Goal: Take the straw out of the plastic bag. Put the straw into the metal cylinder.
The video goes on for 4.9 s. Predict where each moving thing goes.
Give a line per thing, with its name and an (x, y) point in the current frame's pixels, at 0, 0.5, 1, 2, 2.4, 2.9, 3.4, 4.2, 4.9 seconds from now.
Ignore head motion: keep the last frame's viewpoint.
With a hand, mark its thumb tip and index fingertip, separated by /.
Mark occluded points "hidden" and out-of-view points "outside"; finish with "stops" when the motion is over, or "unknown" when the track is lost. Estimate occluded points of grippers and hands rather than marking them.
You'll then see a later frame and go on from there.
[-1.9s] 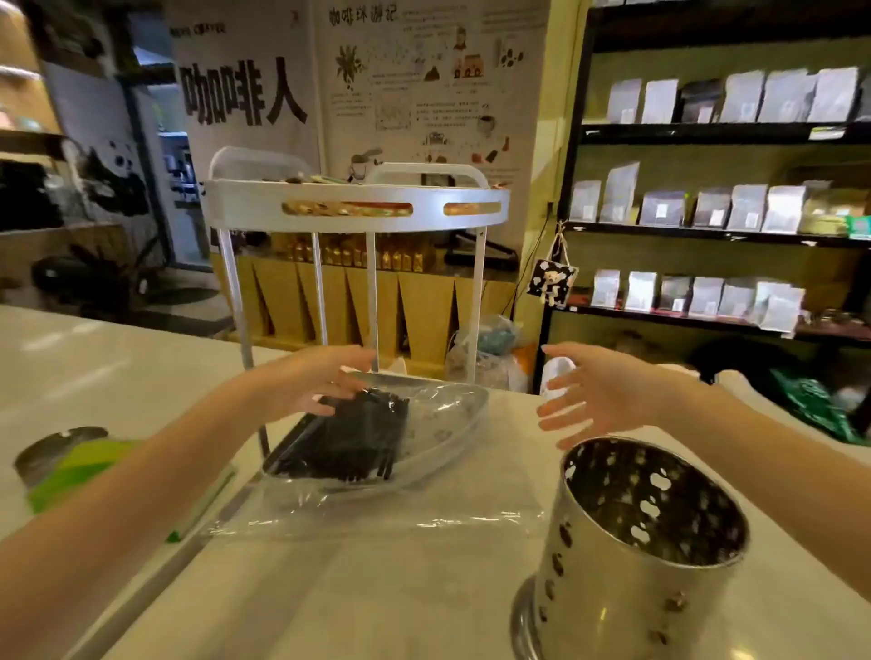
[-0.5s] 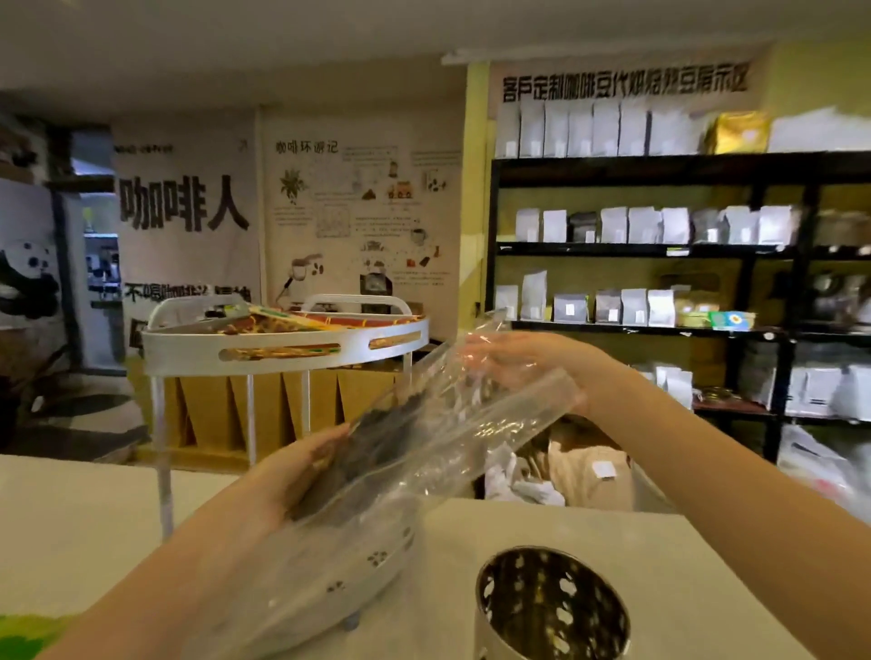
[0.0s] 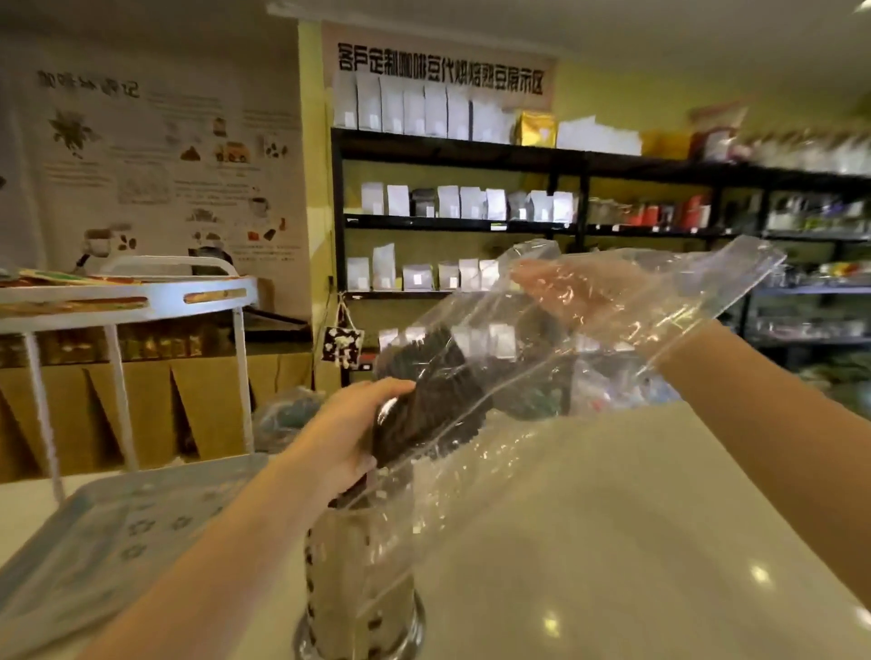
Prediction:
clear plastic bag: (524, 367) (633, 590) (602, 613) (594, 615) (588, 622) (602, 612) (616, 634) outside outside
bundle of black straws: (425, 401) (519, 532) (510, 558) (499, 566) (502, 566) (520, 571) (520, 561) (520, 561) (534, 565)
left hand: (418, 388)/(423, 391) (512, 531)/(481, 477) (508, 556)/(476, 516) (479, 640)/(502, 583) (494, 623)/(507, 575) (523, 659)/(511, 584) (655, 607)/(660, 567) (664, 636)/(665, 587) (558, 587)/(537, 539)

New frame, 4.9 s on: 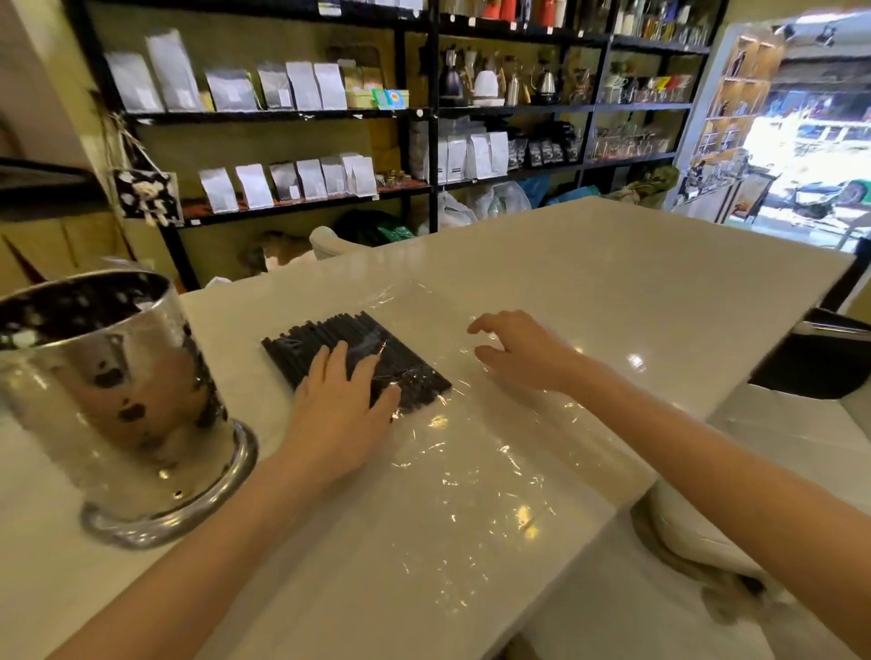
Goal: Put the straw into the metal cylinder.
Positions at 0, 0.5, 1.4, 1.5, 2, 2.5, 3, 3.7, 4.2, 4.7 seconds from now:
clear plastic bag: (470, 442) (425, 419) (420, 277) (409, 255) (293, 172) (183, 157) (160, 114) (121, 77) (90, 46) (77, 46)
bundle of black straws: (357, 365) (356, 372) (321, 294) (280, 259) outside outside outside outside outside outside
left hand: (393, 381)/(374, 345) (324, 368)/(329, 364) (320, 268)/(371, 308) (277, 229)/(338, 253) (41, 35)/(107, 79) (8, 96)/(5, 103) (25, 55)/outside outside outside outside
right hand: (476, 346)/(468, 329) (439, 304)/(450, 305) (308, 25)/(322, 54) outside outside outside outside outside outside outside

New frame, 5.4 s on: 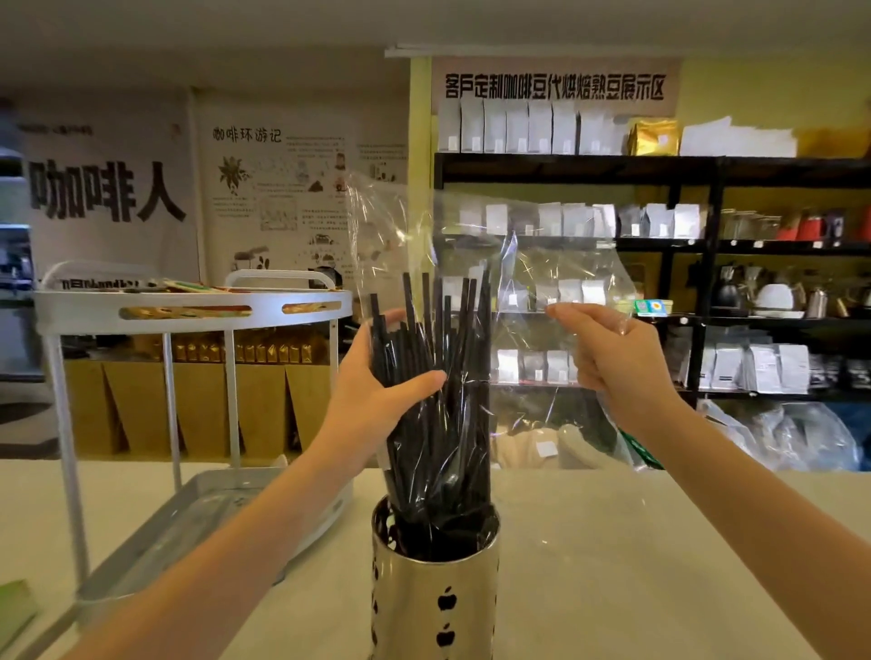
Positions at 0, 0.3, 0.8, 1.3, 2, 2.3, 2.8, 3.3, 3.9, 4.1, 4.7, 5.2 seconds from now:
clear plastic bag: (490, 347) (481, 345) (474, 362) (475, 370) (481, 316) (485, 301) (474, 302) (479, 267) (530, 214) (549, 194) (740, 251) (749, 618)
bundle of black straws: (433, 435) (433, 442) (430, 465) (430, 471) (429, 500) stops
left hand: (442, 374)/(414, 315) (443, 368)/(417, 300) (442, 414)/(425, 373) (434, 427)/(432, 402) (432, 388)/(429, 348) (426, 397)/(435, 367) (421, 397)/(428, 372) (412, 391)/(432, 384) (435, 375)/(445, 355) (439, 348)/(447, 329) (606, 374)/(584, 325) (673, 649)/(650, 565)
right hand: (556, 306)/(547, 309) (508, 354)/(506, 330) (496, 362)/(494, 343) (496, 359)/(490, 338) (513, 333)/(509, 294) (516, 320)/(513, 287) (518, 322)/(512, 288) (524, 311)/(520, 269) (578, 242)/(578, 211) (588, 222)/(591, 189) (831, 220)/(828, 209) (771, 500)/(820, 517)

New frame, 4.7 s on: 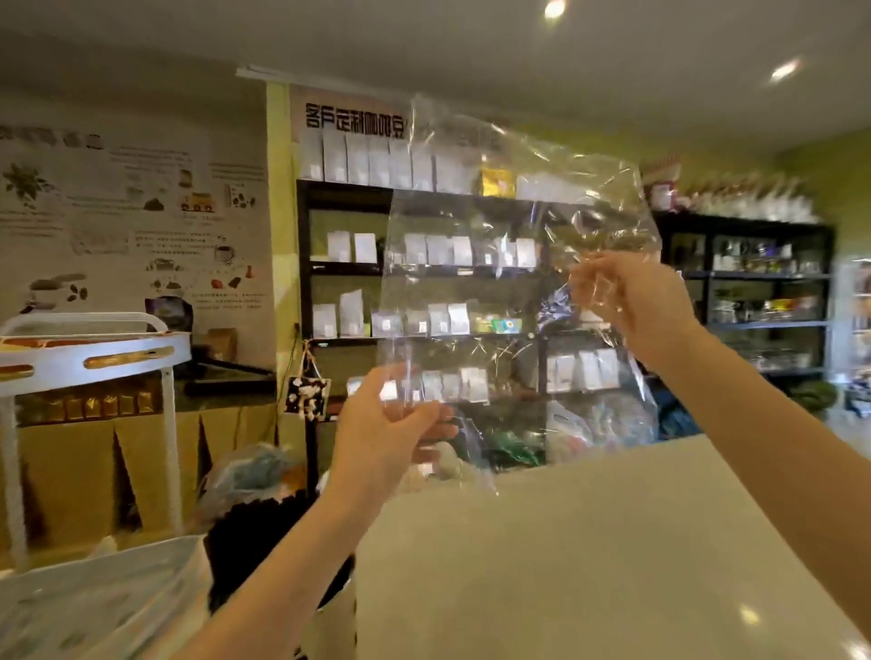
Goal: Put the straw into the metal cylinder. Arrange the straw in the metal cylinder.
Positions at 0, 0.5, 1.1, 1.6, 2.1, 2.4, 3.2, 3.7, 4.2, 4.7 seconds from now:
clear plastic bag: (517, 299) (558, 585) outside outside stops
bundle of black straws: (265, 547) (265, 547) (265, 547) (265, 547) (279, 561) (284, 560) (276, 590) (274, 589) (259, 595) (276, 592)
single black straw: hidden hidden hidden hidden hidden hidden hidden hidden (267, 580) (359, 373)
left hand: (443, 402)/(424, 358) (509, 638)/(492, 567) outside (460, 639)/(479, 549) (284, 555)/(282, 512) (296, 551)/(307, 523) (271, 646)/(301, 536) (277, 615)/(309, 527) (287, 617)/(320, 536) (288, 543)/(319, 516)
right hand: (590, 267)/(587, 260) (582, 484)/(611, 491) (566, 583)/(571, 569) (410, 483)/(399, 460) (297, 535)/(284, 532) (298, 525)/(289, 538) (291, 631)/(276, 494) (285, 591)/(263, 552) (268, 585)/(255, 570) (425, 255)/(417, 256)

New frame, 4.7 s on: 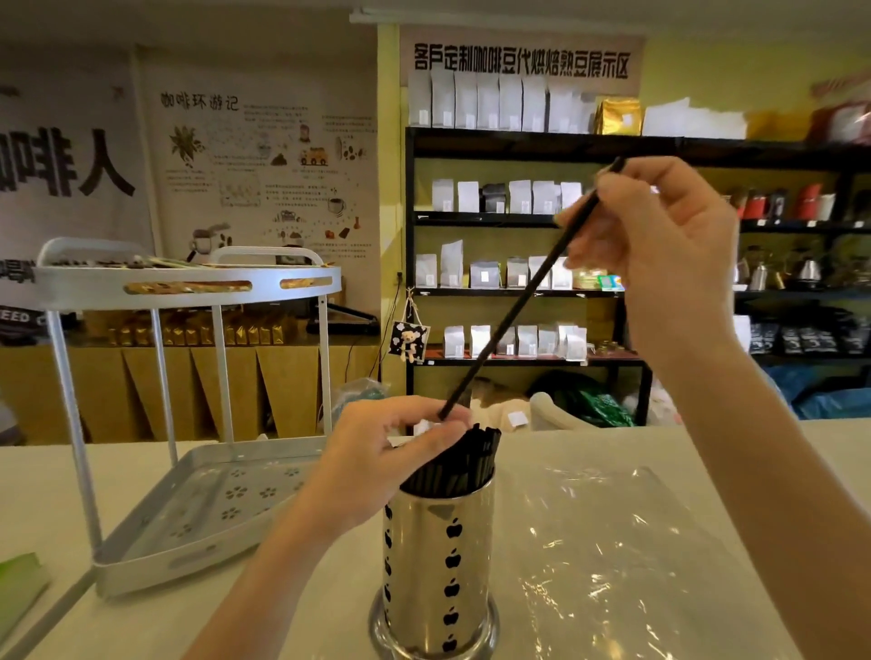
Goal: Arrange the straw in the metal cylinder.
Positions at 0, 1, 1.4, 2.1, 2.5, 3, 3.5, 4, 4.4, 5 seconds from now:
single black straw: (529, 291) (392, 410) hidden hidden hidden hidden hidden hidden hidden hidden
single black straw: hidden hidden hidden (487, 378) (494, 313) (360, 374) (435, 437) hidden hidden hidden
single black straw: hidden hidden hidden hidden hidden hidden hidden hidden (477, 438) (476, 302)
left hand: (463, 427)/(480, 414) (380, 369)/(380, 338) (415, 415)/(434, 398) (424, 405)/(464, 405) (407, 393)/(427, 384) (296, 329)/(294, 296) (438, 424)/(459, 403) (446, 418)/(472, 443) (456, 411)/(477, 422) (383, 344)/(389, 321)
right hand: (604, 178)/(601, 177) (496, 449)/(474, 427) (483, 415)/(457, 411) (499, 295)/(481, 294) (578, 236)/(563, 235) (455, 403)/(438, 417) (453, 395)/(430, 420) (481, 419)/(452, 420) (474, 396)/(463, 398) (569, 267)/(556, 267)

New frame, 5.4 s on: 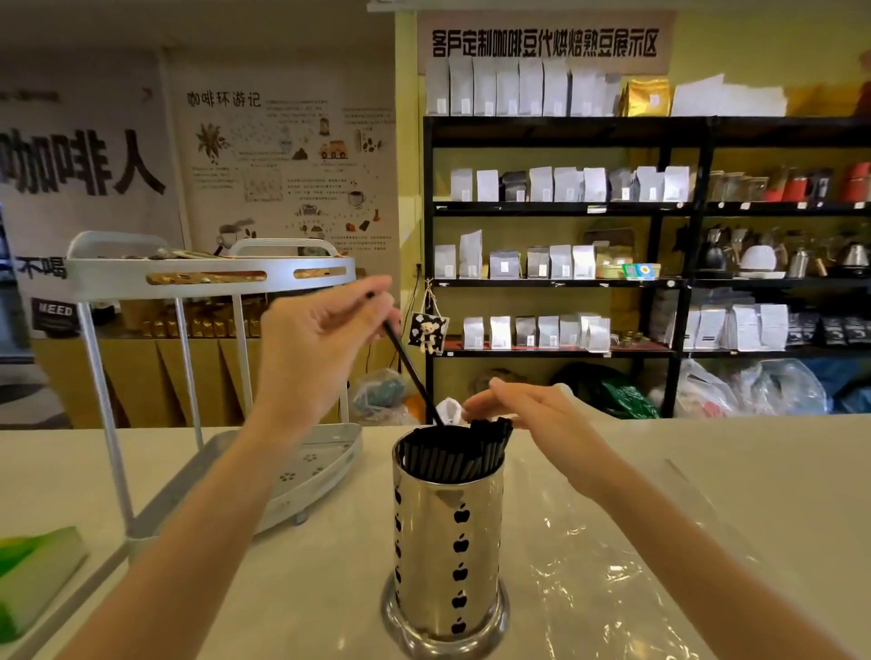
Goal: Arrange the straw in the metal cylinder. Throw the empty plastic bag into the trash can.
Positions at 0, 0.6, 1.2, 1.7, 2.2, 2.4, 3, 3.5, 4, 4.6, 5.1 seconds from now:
clear plastic bag: (626, 565) (626, 565) (626, 565) (626, 565) (716, 656) outside outside outside outside hidden hidden
left hand: (385, 302)/(388, 266) (464, 456)/(477, 422) (465, 473)/(454, 392) (628, 557)/(628, 522) (574, 592)/(552, 576) (587, 592)/(567, 530) (614, 562)/(594, 527) (727, 477)/(730, 462) (796, 498)/(734, 472) (765, 535)/(748, 465) outside
right hand: (490, 382)/(460, 410) (442, 486)/(446, 422) (442, 473)/(454, 405) (667, 506)/(657, 487) (710, 572)/(764, 577) (744, 609)/(767, 563) outside/(852, 563) (868, 554)/(837, 506) outside outside unknown

